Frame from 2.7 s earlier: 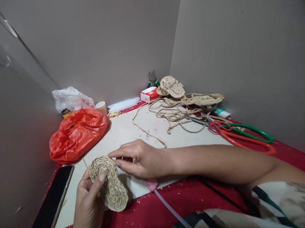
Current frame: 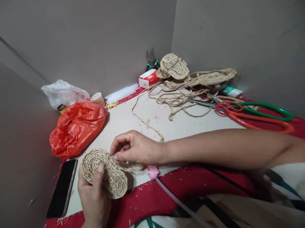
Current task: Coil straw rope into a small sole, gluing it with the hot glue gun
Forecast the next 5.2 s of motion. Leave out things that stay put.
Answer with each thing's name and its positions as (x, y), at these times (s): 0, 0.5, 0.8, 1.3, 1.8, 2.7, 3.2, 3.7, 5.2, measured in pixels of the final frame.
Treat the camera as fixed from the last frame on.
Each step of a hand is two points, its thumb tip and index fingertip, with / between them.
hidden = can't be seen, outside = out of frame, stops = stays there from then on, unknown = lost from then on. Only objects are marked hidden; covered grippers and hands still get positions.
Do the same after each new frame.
coiled straw sole: (105, 173) (105, 172) (105, 173) (101, 164) (100, 162) (95, 149) (96, 137) (97, 135) (99, 137)
braided straw rope strand: (130, 169) (129, 169) (127, 168) (123, 159) (156, 130) (146, 124) (144, 122) (146, 120) (146, 120)
left hand: (101, 163)/(89, 153) (102, 163)/(91, 154) (104, 162)/(92, 154) (100, 156)/(85, 148) (103, 148)/(79, 141) (90, 141)/(81, 134) (100, 135)/(99, 127) (101, 134)/(99, 129) (100, 134)/(100, 131)
right hand: (115, 159)/(112, 156) (114, 160)/(115, 153) (116, 161)/(117, 158) (113, 153)/(110, 151) (118, 146)/(113, 149) (109, 148)/(107, 143) (108, 138)/(105, 133) (142, 160)/(134, 152) unknown

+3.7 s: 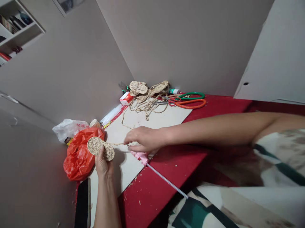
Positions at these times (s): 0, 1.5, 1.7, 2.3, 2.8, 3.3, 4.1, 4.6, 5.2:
coiled straw sole: (101, 148) (103, 150) (107, 151) (115, 150) (116, 150) (116, 150) (115, 149) (114, 150) (110, 151)
pink hot glue gun: (140, 155) hidden hidden (131, 134) (131, 135) (132, 135) (132, 135) (132, 136) (133, 140)
left hand: (104, 146)/(102, 143) (103, 147)/(103, 146) (106, 148)/(106, 146) (114, 148)/(114, 146) (115, 149)/(115, 145) (115, 148)/(115, 145) (113, 148)/(114, 144) (112, 149)/(113, 144) (108, 150)/(109, 147)

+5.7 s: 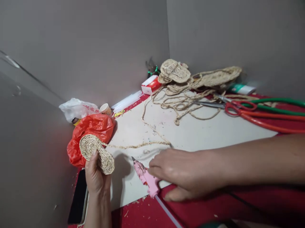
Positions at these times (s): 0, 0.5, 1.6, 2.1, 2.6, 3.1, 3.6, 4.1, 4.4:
coiled straw sole: (97, 153) (97, 162) (105, 158) (108, 158) (111, 160) (108, 157) (111, 159) (112, 161) (109, 159)
braided straw rope strand: (133, 146) (129, 154) (139, 160) (141, 160) (145, 159) (141, 156) (143, 162) (145, 165) (142, 160)
left hand: (96, 150)/(94, 147) (96, 158)/(93, 150) (108, 154)/(105, 147) (110, 155)/(107, 147) (115, 155)/(111, 147) (109, 153)/(108, 147) (114, 154)/(113, 148) (116, 155)/(114, 148) (112, 154)/(109, 147)
right hand: (166, 195)/(159, 180) (110, 149)/(115, 152) (112, 156)/(121, 156) (112, 154)/(120, 153) (115, 156)/(124, 156) (114, 146)/(120, 151) (119, 156)/(121, 155) (119, 160)/(124, 159) (116, 156)/(124, 156)

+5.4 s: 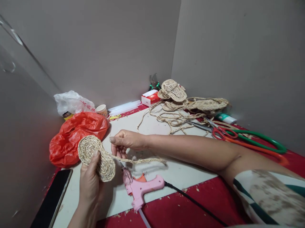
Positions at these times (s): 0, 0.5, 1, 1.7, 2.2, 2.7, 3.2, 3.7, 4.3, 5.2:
coiled straw sole: (97, 158) (92, 156) (93, 157) (89, 157) (107, 160) (105, 143) (102, 147) (102, 137) (102, 142) (106, 144)
braided straw rope strand: (132, 161) (113, 157) (112, 156) (117, 161) (125, 173) stops
left hand: (100, 150)/(98, 145) (90, 150)/(91, 144) (93, 151)/(99, 146) (90, 151)/(93, 145) (111, 157)/(108, 144) (108, 153)/(107, 140) (87, 146)/(93, 140) (91, 149)/(90, 145) (96, 149)/(96, 146) (100, 149)/(101, 146)
right hand: (108, 142)/(114, 156) (107, 165)/(119, 162) (107, 162)/(113, 165) (105, 152)/(102, 148) (103, 159)/(100, 157) (110, 149)/(99, 137) (109, 145)/(105, 145) (109, 138)/(104, 139) (106, 144)/(105, 146) (106, 146)/(105, 148)

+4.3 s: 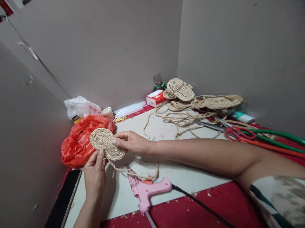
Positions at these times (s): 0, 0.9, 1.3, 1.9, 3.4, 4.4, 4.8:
coiled straw sole: (108, 144) (112, 145) (112, 144) (116, 133) (88, 154) (93, 154) (91, 154)
braided straw rope strand: (126, 171) (126, 171) (126, 171) (126, 171) (113, 156) stops
left hand: (103, 151)/(103, 147) (107, 150)/(108, 147) (106, 152)/(103, 150) (103, 155)/(102, 151) (83, 153)/(86, 141) (95, 153)/(96, 144) (86, 152)/(92, 144)
right hand: (111, 146)/(111, 147) (112, 147)/(111, 149) (112, 143)/(107, 144) (116, 133)/(110, 133) (115, 165)/(107, 164) (116, 162)/(118, 161) (118, 166)/(116, 162)

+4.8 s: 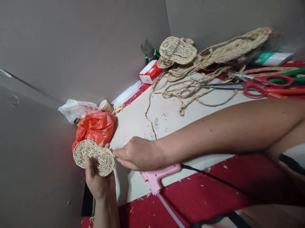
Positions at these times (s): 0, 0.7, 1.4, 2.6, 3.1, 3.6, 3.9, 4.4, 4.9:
coiled straw sole: (94, 157) (94, 159) (94, 161) (105, 150) (110, 152) (109, 151) (96, 158) (107, 147) (109, 149)
braided straw rope strand: (114, 154) (117, 158) (135, 182) (121, 170) (116, 159) (115, 165) (133, 178) stops
left hand: (87, 157)/(92, 147) (85, 162)/(92, 148) (86, 166)/(95, 148) (104, 151)/(97, 144) (105, 150)/(104, 142) (103, 149)/(104, 145) (97, 151)/(100, 147) (99, 148)/(105, 140) (105, 150)/(104, 138)
right hand: (121, 162)/(120, 157) (122, 164)/(125, 165) (122, 171)/(114, 167) (128, 169)/(131, 170) (117, 159)/(124, 155) (121, 162)/(126, 160) (113, 154)/(112, 148) (100, 144)/(106, 141) (95, 141)/(98, 138)

